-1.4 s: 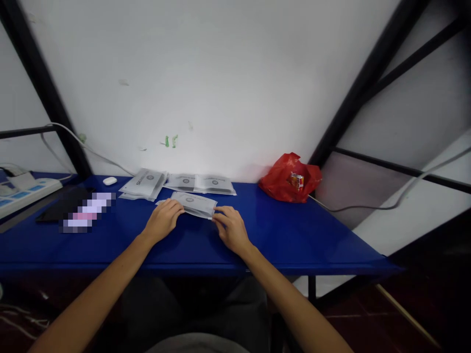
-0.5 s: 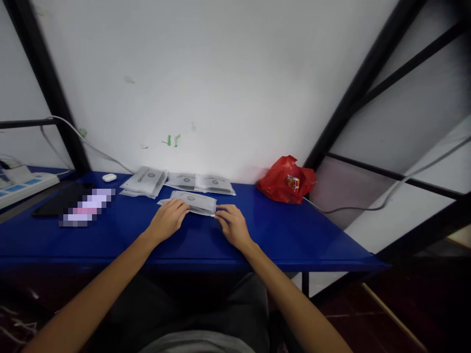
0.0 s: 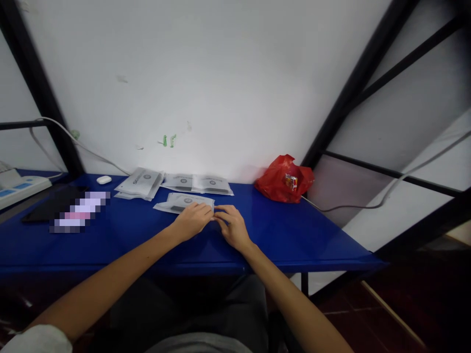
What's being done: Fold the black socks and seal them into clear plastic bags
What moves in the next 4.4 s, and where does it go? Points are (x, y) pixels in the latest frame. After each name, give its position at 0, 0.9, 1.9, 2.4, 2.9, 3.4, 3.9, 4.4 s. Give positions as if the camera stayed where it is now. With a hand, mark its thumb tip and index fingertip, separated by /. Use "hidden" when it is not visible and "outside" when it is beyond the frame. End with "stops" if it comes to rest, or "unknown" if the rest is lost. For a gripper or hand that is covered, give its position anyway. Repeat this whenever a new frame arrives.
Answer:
frosted plastic zip bag with logo: (187, 202) (202, 204) (201, 224) (208, 229) (151, 209) (132, 208) (129, 212) (129, 212)
left hand: (213, 217)/(210, 217) (181, 221)/(178, 226) (192, 202)/(189, 204) (183, 209)/(183, 212) (141, 179)/(142, 183) (161, 209)/(160, 203) (192, 206)/(188, 198) (190, 206)/(191, 199)
right hand: (216, 216)/(210, 217) (234, 205)/(229, 207) (209, 218)/(210, 211) (215, 217)/(214, 213) (232, 213)/(232, 209) (232, 213)/(232, 212) (238, 206)/(240, 201) (239, 211)/(240, 205)

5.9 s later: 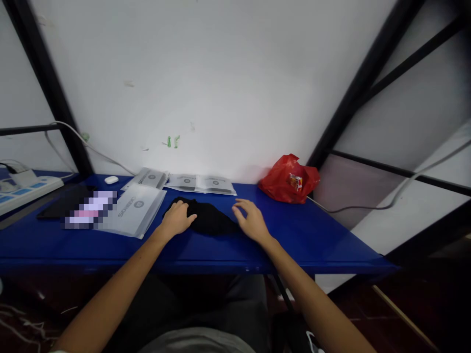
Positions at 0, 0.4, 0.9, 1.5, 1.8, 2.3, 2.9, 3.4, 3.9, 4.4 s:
black fabric garment (socks): (207, 218) (204, 216) (212, 212) (210, 207) (210, 210) (208, 211) (208, 209) (208, 219) stops
left hand: (196, 215)/(190, 210) (177, 201)/(176, 197) (187, 207)/(189, 208) (183, 195)/(185, 195) (181, 205)/(179, 208) (189, 219)/(188, 211) (182, 211)/(181, 210) (196, 210)/(189, 200) (191, 209)/(187, 200) (191, 208)/(187, 201)
right hand: (233, 210)/(230, 208) (232, 220)/(230, 218) (236, 210)/(233, 202) (234, 196)/(232, 194) (249, 214)/(250, 217) (220, 221)/(220, 209) (229, 214)/(229, 213) (226, 211)/(230, 203) stops

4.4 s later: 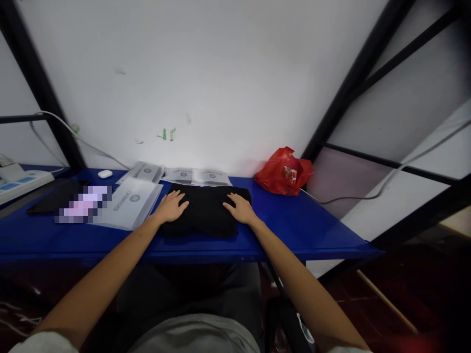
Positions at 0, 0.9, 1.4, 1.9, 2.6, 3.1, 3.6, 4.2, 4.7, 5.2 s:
black fabric garment (socks): (205, 210) (205, 211) (204, 209) (204, 208) (205, 211) (205, 211) (206, 211) (206, 214) (209, 217) (193, 208)
left hand: (188, 201)/(184, 194) (186, 202)/(184, 195) (180, 235)/(183, 226) (171, 225)/(175, 227) (176, 212)/(179, 206) (167, 224)/(172, 225) (171, 197)/(173, 198) (181, 213)/(179, 205) (179, 224)/(172, 222) (163, 186)/(162, 182)
right hand: (224, 203)/(227, 195) (228, 201)/(227, 194) (221, 239)/(219, 227) (230, 228)/(225, 228) (226, 213)/(223, 205) (235, 228)/(227, 223) (231, 202)/(227, 198) (231, 210)/(230, 200) (239, 204)/(240, 197) (240, 206)/(241, 199)

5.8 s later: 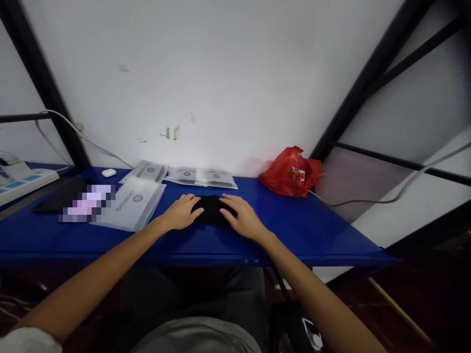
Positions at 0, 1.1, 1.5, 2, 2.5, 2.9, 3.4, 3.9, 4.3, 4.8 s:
frosted plastic zip bag with logo: (132, 203) (132, 203) (132, 203) (132, 203) (132, 203) (132, 203) (132, 203) (121, 204) (156, 212) (206, 204)
black fabric garment (socks): (210, 209) (197, 208) (198, 208) (218, 212) (204, 213) (204, 213) (200, 211) (196, 209) (233, 207) (254, 211)
left hand: (201, 207)/(202, 200) (188, 202)/(176, 197) (178, 195)/(177, 183) (222, 217)/(222, 199) (199, 212)/(200, 202) (198, 213)/(200, 202) (196, 213)/(197, 203) (151, 206)/(149, 207) (172, 219)/(175, 220) (202, 206)/(204, 211)
right hand: (223, 210)/(219, 199) (204, 217)/(196, 210) (237, 208)/(234, 203) (239, 210)/(237, 203) (210, 221)/(204, 209) (210, 222)/(204, 209) (211, 221)/(206, 209) (197, 218)/(193, 205) (229, 212)/(229, 203) (218, 224)/(203, 215)

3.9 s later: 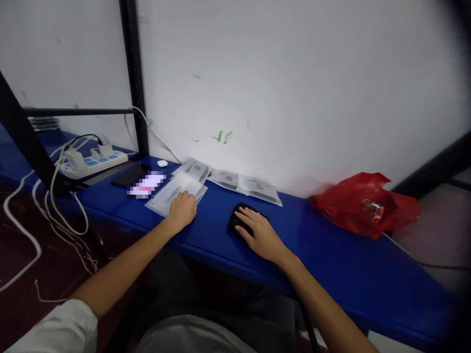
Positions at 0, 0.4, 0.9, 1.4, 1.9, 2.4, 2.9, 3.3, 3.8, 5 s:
frosted plastic zip bag with logo: (177, 194) (204, 210) (255, 216) (246, 211) (241, 210) (243, 210) (245, 210) (239, 205) (252, 207) (260, 220)
black fabric garment (socks): (241, 218) (279, 226) (315, 240) (315, 240) (294, 238) (292, 235) (289, 232) (299, 231) (265, 230) hidden
left hand: (195, 202)/(192, 202) (213, 219)/(214, 221) (247, 216)/(247, 221) (225, 209)/(228, 211) (221, 212)/(224, 213) (226, 212)/(228, 213) (229, 210)/(227, 213) (221, 204)/(225, 205) (237, 210)/(237, 214) (252, 228)/(256, 229)
right hand: (238, 226)/(235, 212) (272, 229)/(272, 219) (262, 240)/(246, 225) (286, 232)/(278, 228) (288, 257)/(290, 235) (298, 253)/(290, 235) (299, 247)/(284, 224) (314, 251)/(294, 221) (279, 251)/(261, 219) (246, 225)/(235, 211)

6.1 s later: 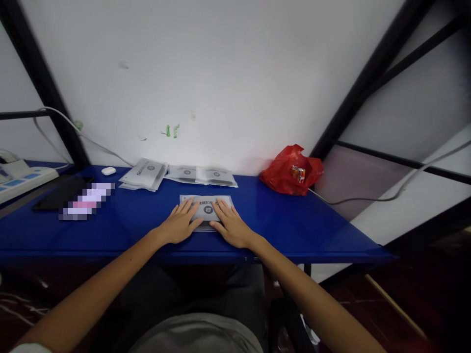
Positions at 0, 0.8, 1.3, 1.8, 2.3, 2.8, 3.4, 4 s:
frosted plastic zip bag with logo: (206, 213) (207, 213) (202, 204) (198, 205) (198, 203) (199, 204) (202, 205) (206, 205)
left hand: (202, 219)/(198, 202) (189, 233)/(192, 214) (191, 210)/(195, 211) (181, 205)/(180, 204) (180, 205)/(185, 208) (190, 209)/(196, 214) (180, 207)/(186, 212) (191, 215)/(195, 215)
right hand: (210, 224)/(211, 204) (225, 238)/(220, 217) (210, 213)/(203, 208) (209, 206)/(201, 205) (211, 207)/(204, 205) (199, 212)/(194, 214) (201, 215)/(197, 213) (199, 212)/(193, 216)

